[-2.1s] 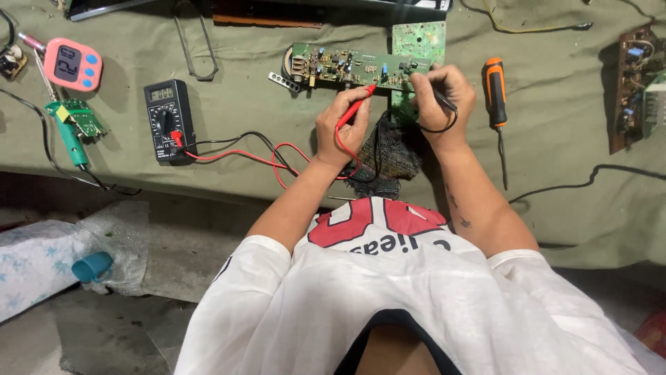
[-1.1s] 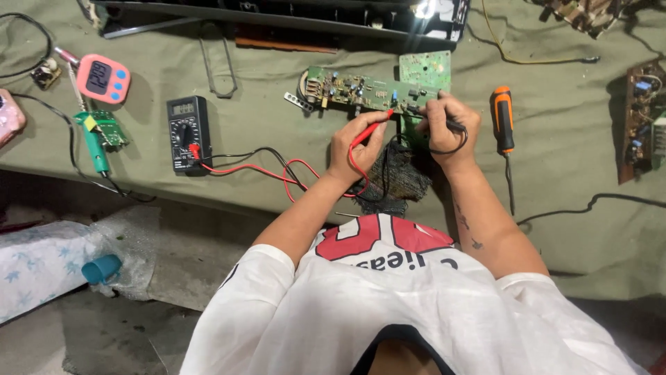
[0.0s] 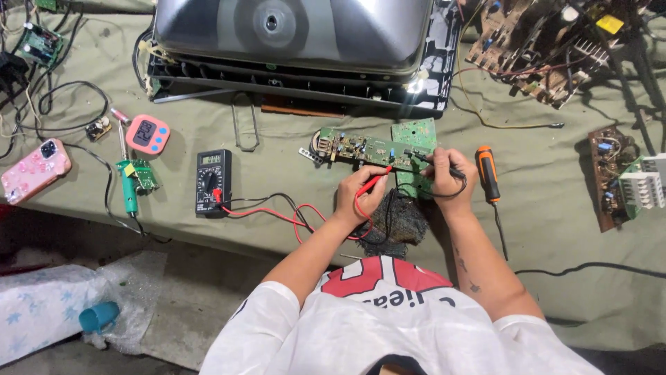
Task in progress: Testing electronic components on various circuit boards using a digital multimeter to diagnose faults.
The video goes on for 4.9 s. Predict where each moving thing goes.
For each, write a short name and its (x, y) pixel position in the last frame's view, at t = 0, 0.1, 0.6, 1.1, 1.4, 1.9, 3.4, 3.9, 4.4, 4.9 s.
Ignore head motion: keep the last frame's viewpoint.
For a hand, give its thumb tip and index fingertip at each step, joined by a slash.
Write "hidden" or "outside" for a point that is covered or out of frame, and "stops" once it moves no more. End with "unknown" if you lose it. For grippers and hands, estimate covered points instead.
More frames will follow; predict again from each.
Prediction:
black multimeter probe: (441, 165) (441, 165) (438, 181) (443, 179) (443, 179) (449, 176) (429, 175) stops
right hand: (438, 146)/(427, 160) (439, 147)/(427, 160) (430, 162)/(420, 175) (436, 163)/(423, 172) (436, 162)/(424, 172) (449, 157)/(432, 168) (423, 161)/(422, 173) (422, 158)/(428, 169) stops

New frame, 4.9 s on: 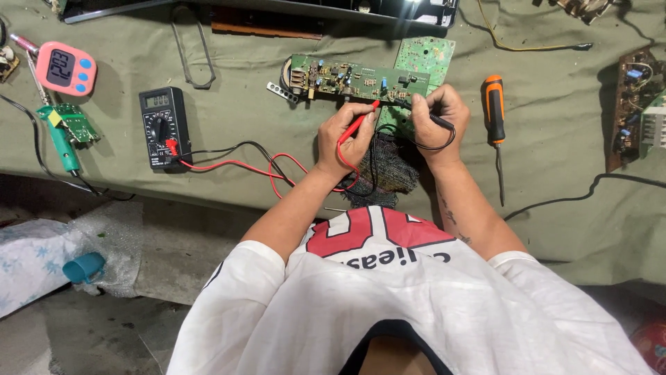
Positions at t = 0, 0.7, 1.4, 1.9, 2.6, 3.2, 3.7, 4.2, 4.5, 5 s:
red multimeter probe: (358, 122) (360, 120) (350, 121) (353, 120) (354, 121) (362, 124) (353, 118) (306, 125) (312, 124) (310, 118)
black multimeter probe: (429, 116) (434, 112) (433, 113) (432, 113) (432, 113) (435, 113) (407, 126) (413, 115) (402, 119) (400, 123)
left hand: (370, 114)/(374, 111) (372, 114)/(377, 109) (360, 113)/(365, 109) (363, 112)/(368, 108) (363, 114)/(368, 110) (373, 119)/(376, 113) (362, 113)/(364, 105) (313, 118)/(314, 111) (321, 117)/(322, 110) (317, 112)/(316, 103)
right hand: (418, 92)/(423, 108) (426, 87)/(430, 107) (422, 86)/(424, 106) (421, 86)/(424, 104) (420, 87)/(423, 105) (422, 87)/(424, 105) (388, 113)/(398, 113) (400, 105)/(400, 96) (388, 122)/(390, 99) (383, 116)/(384, 104)

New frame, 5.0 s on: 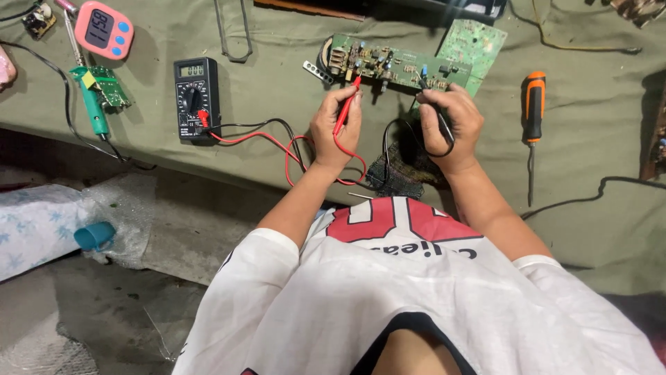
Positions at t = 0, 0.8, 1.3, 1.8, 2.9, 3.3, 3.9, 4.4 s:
red multimeter probe: (347, 103) (346, 101) (348, 105) (362, 106) (379, 109) stops
black multimeter probe: (438, 115) (441, 106) (444, 115) (440, 115) (427, 114) (427, 114) (423, 109) (424, 109)
left hand: (354, 98)/(354, 88) (353, 95)/(354, 86) (356, 98)/(357, 91) (368, 104)/(371, 95) (388, 107)/(391, 98) stops
right hand: (421, 107)/(423, 94) (427, 98)/(427, 88) (430, 102)/(425, 98) (428, 106)/(433, 101) (416, 108)/(418, 107) (418, 107)/(420, 107) (409, 107)/(412, 99) (410, 106)/(413, 99)

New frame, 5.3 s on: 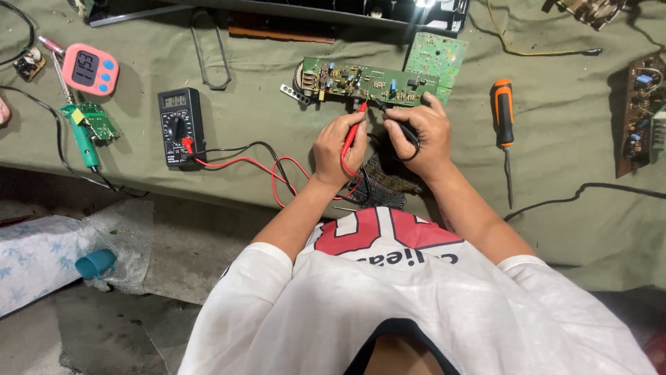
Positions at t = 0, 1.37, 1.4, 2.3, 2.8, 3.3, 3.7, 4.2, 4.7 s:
red multimeter probe: (354, 127) (354, 126) (354, 127) (354, 128) (356, 128) (353, 130) (350, 130) (352, 131) (384, 111)
black multimeter probe: (400, 124) (395, 123) (395, 123) (429, 86) (432, 77) (449, 81) (455, 82) (477, 77) (458, 104)
long green circuit board: (369, 83) (369, 83) (369, 83) (366, 83) (368, 85) (373, 82) (378, 75) (393, 82) (389, 78)
left hand: (361, 123)/(364, 115) (362, 124)/(365, 115) (362, 124)/(365, 116) (361, 129)/(365, 120) (363, 129)/(367, 120) (360, 129)/(363, 122) (358, 129)/(361, 122) (360, 129)/(363, 121) (394, 110)/(400, 102)
right hand: (387, 122)/(389, 114) (383, 126)/(384, 114) (382, 126)/(384, 115) (414, 105)/(409, 89) (401, 113)/(414, 92) (424, 93)/(425, 93) (432, 89)/(433, 90) (457, 81)/(459, 80) (460, 106)/(447, 88)

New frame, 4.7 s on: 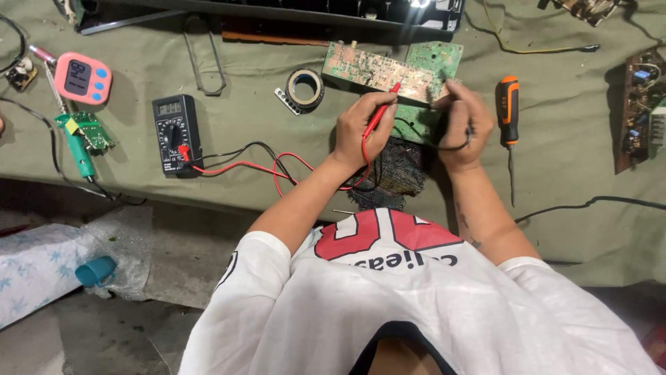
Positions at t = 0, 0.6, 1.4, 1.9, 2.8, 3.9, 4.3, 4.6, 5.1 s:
red multimeter probe: (381, 108) (369, 105) (361, 112) (363, 109) (366, 110) stops
black multimeter probe: (456, 99) (433, 113) (425, 114) (421, 110) (424, 111) stops
left hand: (392, 107)/(397, 98) (379, 99)/(384, 95) (374, 102)/(377, 97) (376, 103)/(377, 104) (377, 104)/(379, 106) (378, 103)/(383, 98) stops
right hand: (459, 101)/(445, 83) (419, 102)/(419, 100) (412, 106)/(409, 104) (419, 102)/(415, 108) (422, 101)/(415, 106) (418, 100)/(413, 99) stops

